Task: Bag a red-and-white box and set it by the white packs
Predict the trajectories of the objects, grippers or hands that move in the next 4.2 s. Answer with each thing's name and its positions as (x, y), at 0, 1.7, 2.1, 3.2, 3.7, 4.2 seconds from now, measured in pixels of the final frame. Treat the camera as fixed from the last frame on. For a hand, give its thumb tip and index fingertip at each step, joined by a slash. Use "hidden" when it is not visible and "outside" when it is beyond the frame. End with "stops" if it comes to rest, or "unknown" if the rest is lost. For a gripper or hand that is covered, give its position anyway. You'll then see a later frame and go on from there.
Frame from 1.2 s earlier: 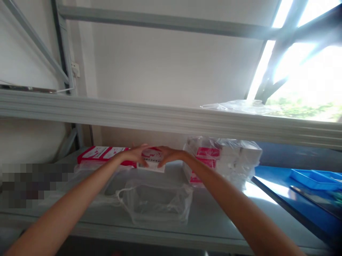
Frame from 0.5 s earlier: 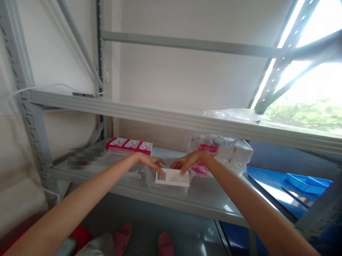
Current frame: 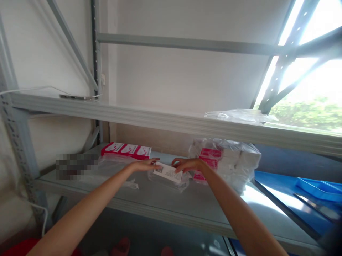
red-and-white box: (168, 173) (166, 171) (167, 173) (171, 191) (166, 191) (167, 191)
clear plastic bag: (168, 179) (167, 176) (167, 174) (172, 186) (167, 185) (168, 184)
left hand: (161, 168)/(161, 159) (155, 170)/(154, 175) (149, 160)/(149, 161) (167, 153)/(169, 160) unknown
right hand: (176, 173)/(171, 167) (175, 179)/(168, 163) (190, 169)/(190, 171) (186, 158)/(180, 166) (173, 154)/(175, 159) (186, 157)/(177, 153)

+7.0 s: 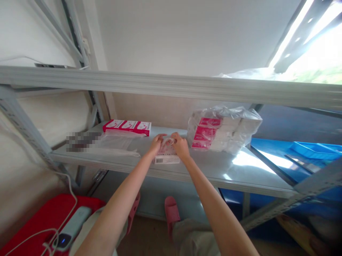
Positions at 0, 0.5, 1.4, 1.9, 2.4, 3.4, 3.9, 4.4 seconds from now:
red-and-white box: (167, 154) (167, 154) (167, 154) (173, 146) (180, 143) (182, 138) stops
clear plastic bag: (167, 150) (168, 150) (166, 150) (172, 144) (180, 141) (182, 137) stops
left hand: (164, 135)/(167, 136) (160, 139)/(163, 140) (149, 157)/(153, 161) (169, 155)/(164, 146) (174, 148)/(172, 142) (174, 140)/(172, 141) (179, 150)/(177, 147) (178, 150)/(177, 148)
right hand: (173, 141)/(170, 137) (173, 139)/(173, 140) (181, 137)/(175, 137) (187, 147)/(183, 146) (193, 148)/(190, 149) (191, 152)/(189, 145) stops

